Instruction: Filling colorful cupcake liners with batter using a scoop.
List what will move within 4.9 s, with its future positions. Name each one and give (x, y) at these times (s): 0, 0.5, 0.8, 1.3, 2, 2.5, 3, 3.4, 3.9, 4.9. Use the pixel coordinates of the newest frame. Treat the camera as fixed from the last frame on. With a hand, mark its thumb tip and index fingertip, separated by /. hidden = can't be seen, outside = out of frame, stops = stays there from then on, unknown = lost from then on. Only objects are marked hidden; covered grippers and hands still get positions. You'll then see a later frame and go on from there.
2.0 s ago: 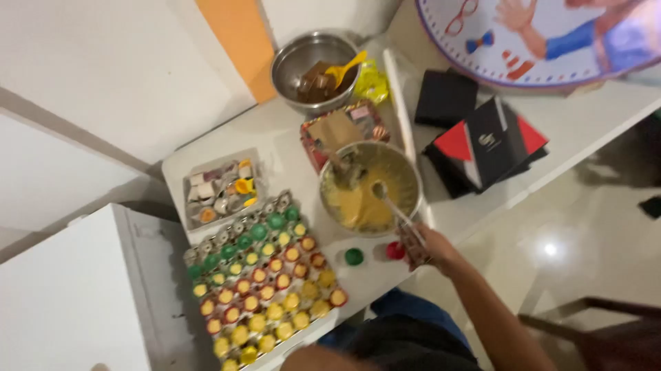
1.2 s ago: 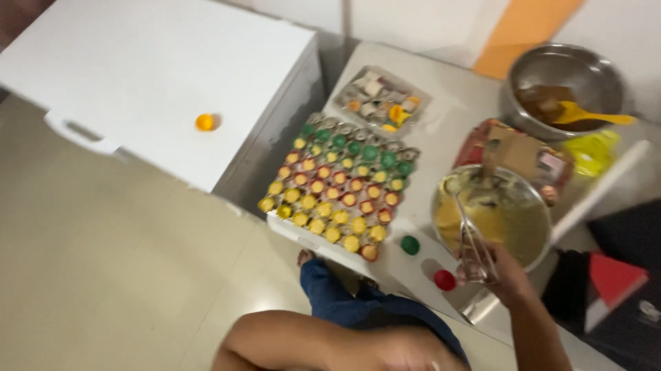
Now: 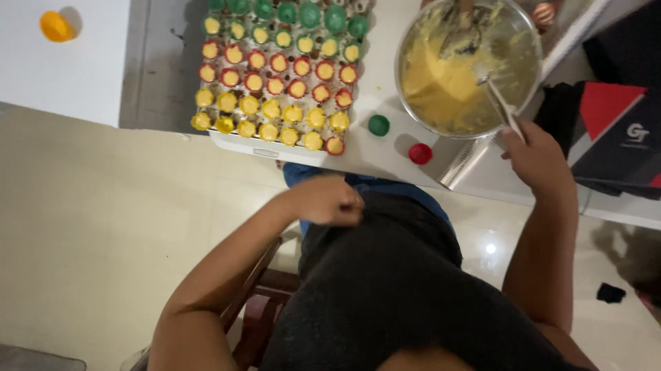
metal batter scoop: (500, 105) (442, 94) (441, 100) (432, 117) (435, 120) (439, 120) (459, 137) (450, 155) (384, 85) (364, 63)
left hand: (356, 220)/(346, 216) (396, 152)/(387, 124) (380, 122)/(370, 102) (371, 102)/(362, 88) (379, 110)/(372, 94) (386, 113)/(378, 97) (337, 122)/(337, 105) (285, 134)/(299, 117) (237, 135)/(258, 122) (210, 132)/(234, 122)
right hand: (509, 129)/(505, 125) (450, 99)/(460, 99) (454, 96)/(455, 108) (443, 110)/(440, 129) (450, 112)/(451, 127) (460, 114)/(459, 124) (495, 153)/(469, 153) (465, 176)/(442, 166) (397, 110)/(387, 98) (366, 81)/(371, 88)

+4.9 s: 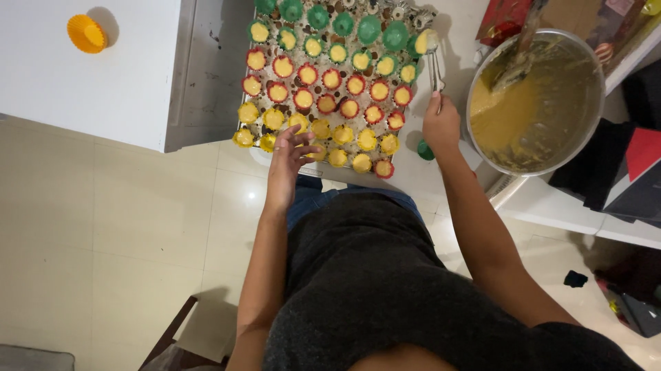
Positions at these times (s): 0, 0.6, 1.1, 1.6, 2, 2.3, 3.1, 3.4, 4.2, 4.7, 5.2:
metal batter scoop: (434, 72) (436, 66) (438, 63) (435, 65) (441, 63) (437, 63) (445, 60) (447, 61) (481, 88) (550, 148) (544, 149)
left hand: (282, 139)/(299, 126) (289, 130)/(305, 117) (293, 127)/(308, 115) (303, 131)/(313, 119) (303, 131)/(312, 120) (306, 129)/(314, 118) (308, 132)/(316, 123) (307, 133)/(316, 124) (328, 139)/(335, 130) (378, 155)/(384, 149) (428, 177)/(433, 168)
right hand: (436, 92)/(434, 98) (436, 92)/(437, 96) (436, 89)/(440, 89) (436, 90)/(441, 89) (441, 90)/(446, 88) (439, 89)/(444, 88) (445, 88)/(447, 89) (448, 87)/(449, 87) (489, 117)/(467, 118) (553, 177)/(554, 166) (557, 159)/(552, 157)

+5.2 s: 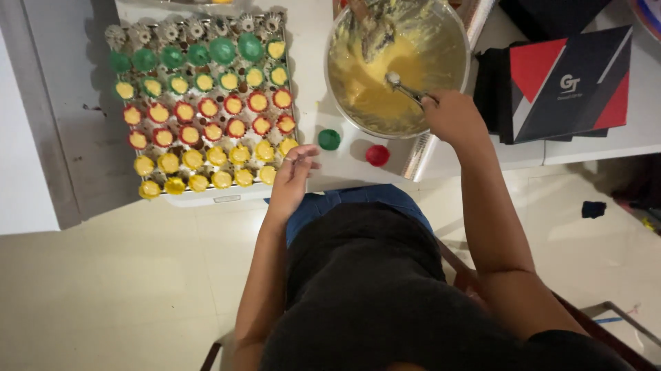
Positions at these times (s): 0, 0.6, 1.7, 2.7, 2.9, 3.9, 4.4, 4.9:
metal batter scoop: (413, 94) (403, 106) (383, 111) (412, 97) (423, 107) (423, 138) (397, 131) (273, 73)
left hand: (307, 160)/(313, 149) (321, 131)/(319, 111) (329, 122)/(317, 105) (326, 115)/(320, 97) (322, 124)/(320, 106) (307, 131)/(313, 122) (289, 149)/(297, 138) (228, 196)/(231, 184)
right hand: (425, 99)/(428, 99) (417, 113)/(423, 112) (403, 110)/(403, 109) (441, 97)/(439, 106) (446, 108)/(446, 108) (455, 162)/(438, 151) (417, 139)/(384, 148) (286, 92)/(300, 92)

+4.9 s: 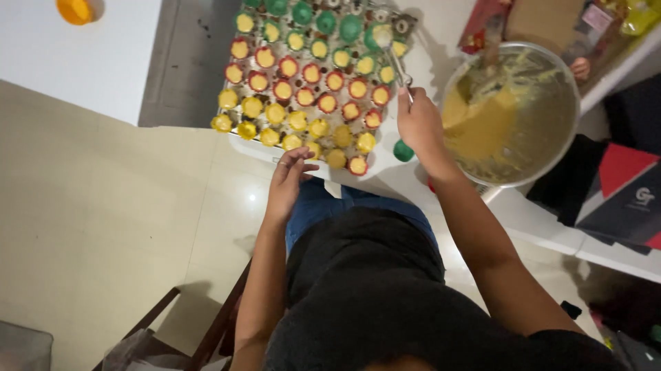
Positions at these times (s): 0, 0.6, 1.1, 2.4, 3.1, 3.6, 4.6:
metal batter scoop: (397, 66) (382, 59) (378, 56) (378, 49) (380, 54) (381, 51) (390, 49)
left hand: (300, 161)/(306, 150) (276, 141)/(283, 130) (275, 139)/(282, 127) (281, 136)/(288, 126) (336, 79)/(341, 71) (352, 43)/(351, 44) (349, 52)/(350, 51)
right hand: (402, 89)/(408, 94) (387, 78)/(396, 91) (382, 75)/(394, 88) (386, 63)/(394, 87) (390, 66)/(398, 88) (390, 64)/(398, 88) (400, 64)/(396, 89)

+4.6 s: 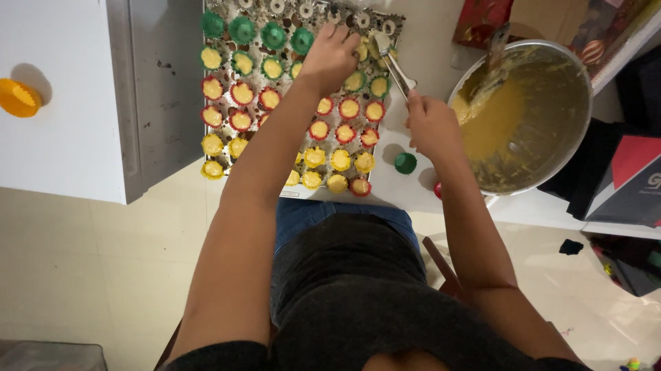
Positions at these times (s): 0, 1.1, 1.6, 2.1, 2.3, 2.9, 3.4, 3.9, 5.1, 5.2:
metal batter scoop: (397, 72) (423, 115) (524, 161) (506, 169) (513, 174) (493, 184) (485, 178) (525, 192) (493, 187) (502, 189)
left hand: (345, 64)/(345, 63) (344, 73)/(345, 70) (344, 159)/(344, 148) (398, 217)/(409, 206) (411, 228)/(421, 216) (435, 180)/(423, 155) (435, 185)/(431, 164) (432, 188)/(431, 168) (436, 189)/(444, 173) (439, 190)/(448, 174)
right hand: (411, 92)/(407, 113) (448, 124)/(418, 138) (538, 188)/(523, 194) (523, 180)/(518, 183) (533, 179)/(530, 186) (503, 187)/(505, 190) (504, 180)/(493, 176) (551, 187)/(531, 191) (521, 188)/(505, 186) (534, 190)/(516, 191)

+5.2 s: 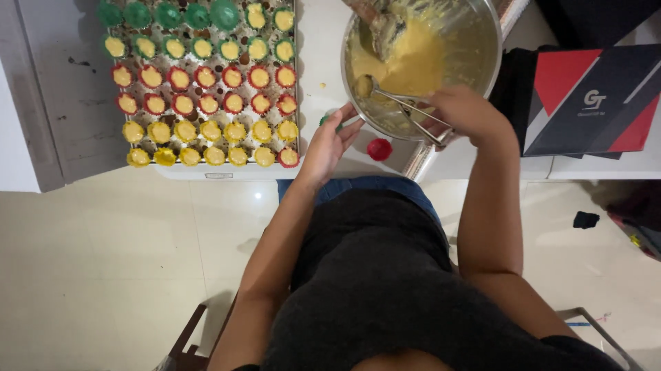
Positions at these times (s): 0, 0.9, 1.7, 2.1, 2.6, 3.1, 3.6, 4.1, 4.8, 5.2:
metal batter scoop: (405, 105) (396, 103) (436, 135) (430, 138) (438, 133) (437, 127) (440, 125) (438, 124) (438, 124) (432, 125)
green cupcake liner: (225, 13) (225, 13) (225, 13) (225, 13) (248, 24) (255, 31) (254, 34) (256, 37) (258, 37) (254, 29)
left hand: (335, 114)/(354, 104) (335, 112)/(354, 106) (340, 110)/(356, 104) (294, 107)/(303, 99) (242, 36)/(246, 33) (248, 45)/(250, 45) (246, 55)/(247, 48) (250, 50)/(250, 45) (245, 48)/(249, 51) (238, 35)/(249, 27)
right hand: (432, 96)/(423, 107) (408, 90)/(408, 107) (458, 155)/(430, 161) (456, 152)/(419, 155) (457, 154)/(423, 150) (453, 148)/(421, 142) (456, 145)/(421, 138) (454, 145)/(419, 139) stops

